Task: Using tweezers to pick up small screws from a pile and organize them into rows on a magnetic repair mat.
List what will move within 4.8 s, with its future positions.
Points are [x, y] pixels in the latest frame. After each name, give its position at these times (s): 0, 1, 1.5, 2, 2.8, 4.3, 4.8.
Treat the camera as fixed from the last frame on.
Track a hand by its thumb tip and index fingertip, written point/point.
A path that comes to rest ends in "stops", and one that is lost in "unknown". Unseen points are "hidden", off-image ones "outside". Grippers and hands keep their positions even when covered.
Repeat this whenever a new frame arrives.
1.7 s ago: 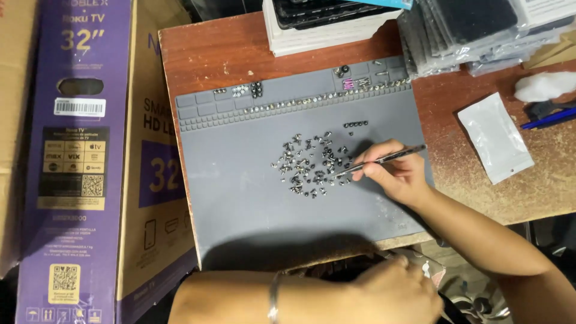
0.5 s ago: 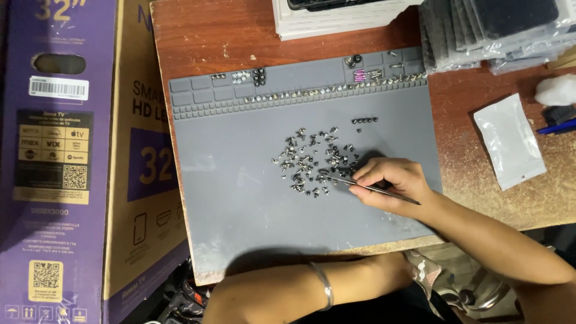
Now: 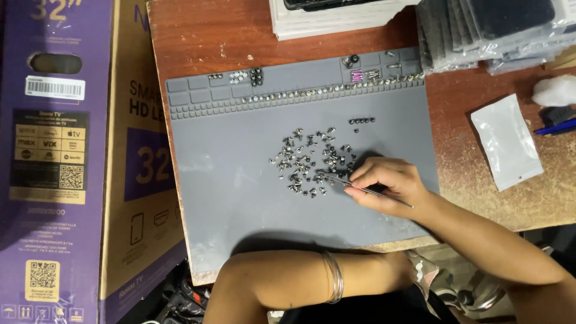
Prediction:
black metal tweezers: [367, 191] [429, 151] [424, 150] [425, 148] [426, 161] [416, 187] [406, 192]
left hand: [392, 274]/[387, 267] [420, 280]/[413, 281] [211, 97]/[217, 97] [217, 99]/[222, 101] [216, 99]/[224, 100] [225, 103]/[231, 106] [225, 104]/[231, 106]
right hand: [349, 190]/[356, 189] [412, 145]/[424, 149] [403, 139]/[414, 140] [404, 137]/[416, 140] [403, 150]/[415, 149] [386, 189]/[397, 191] [378, 196]/[387, 198]

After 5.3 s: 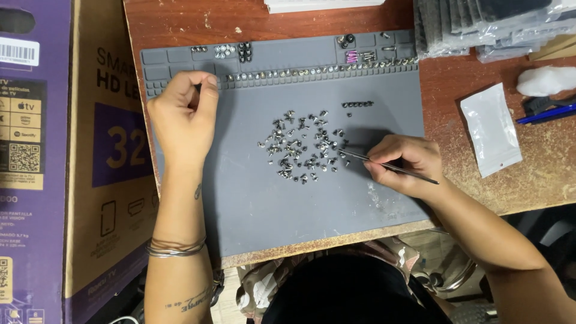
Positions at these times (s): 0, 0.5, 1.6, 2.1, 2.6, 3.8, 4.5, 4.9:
black metal tweezers: [389, 167] [390, 166] [415, 135] [415, 135] [381, 168] [387, 165] [384, 162] [388, 164]
small black screw: [336, 147] [336, 144] [374, 103] stops
right hand: [363, 162]/[370, 161] [367, 161]/[375, 161] [396, 120]/[405, 125] [396, 120]/[406, 123] [359, 160]/[367, 158] [362, 149]/[374, 159] stops

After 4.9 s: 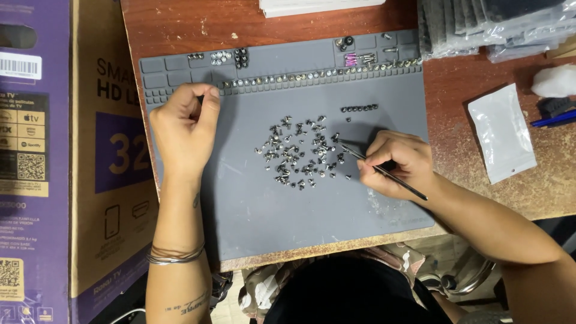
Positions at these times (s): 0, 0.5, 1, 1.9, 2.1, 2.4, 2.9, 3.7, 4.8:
black metal tweezers: [384, 173] [390, 159] [391, 157] [359, 149] [353, 150] [351, 148] [348, 150] [357, 158] [357, 162]
left hand: [209, 92]/[216, 95] [209, 92]/[216, 96] [208, 93]/[216, 95] [212, 94]/[217, 98] [214, 96]/[218, 101] [211, 96]/[216, 102] [211, 95]/[215, 100] [216, 97]/[221, 103] [217, 98]/[222, 105]
right hand: [356, 157]/[367, 165] [359, 150]/[372, 152] [363, 146]/[375, 148] [340, 147]/[344, 140] [334, 149]/[336, 142] [333, 146]/[336, 141] [332, 147]/[333, 140] [337, 153]/[335, 148] [335, 157]/[337, 152]

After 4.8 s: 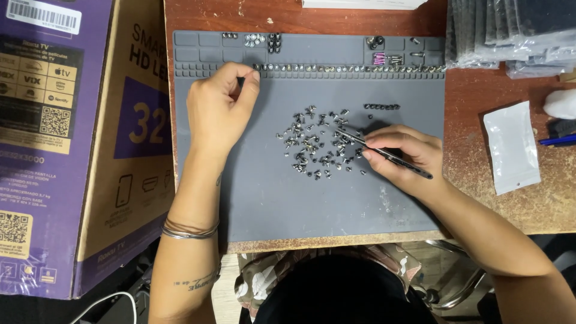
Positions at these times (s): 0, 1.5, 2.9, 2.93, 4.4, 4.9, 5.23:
black metal tweezers: [383, 154] [391, 153] [345, 182] [345, 182] [354, 157] [320, 77] [309, 81]
small dark metal screw: hidden hidden [299, 162] [299, 162] [300, 135] [269, 50] [261, 56]
right hand: [361, 147]/[364, 142] [365, 148]/[369, 145] [323, 183]/[324, 177] [323, 182]/[324, 176] [326, 152]/[329, 146] [299, 65]/[303, 70] [290, 72]/[293, 74]

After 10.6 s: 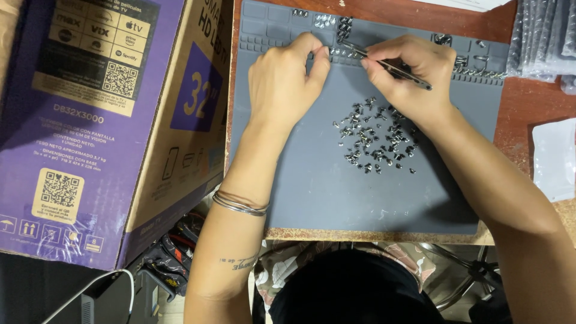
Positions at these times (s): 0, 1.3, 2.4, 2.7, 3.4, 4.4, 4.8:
black metal tweezers: [386, 66] [388, 66] [386, 66] [388, 65] [388, 63] [387, 63] [406, 67]
right hand: [363, 58]/[370, 57] [367, 57]/[374, 59] [363, 59]/[371, 59] [365, 57]/[372, 58] [367, 53]/[373, 56] [364, 54]/[371, 55] [382, 59]/[392, 60]

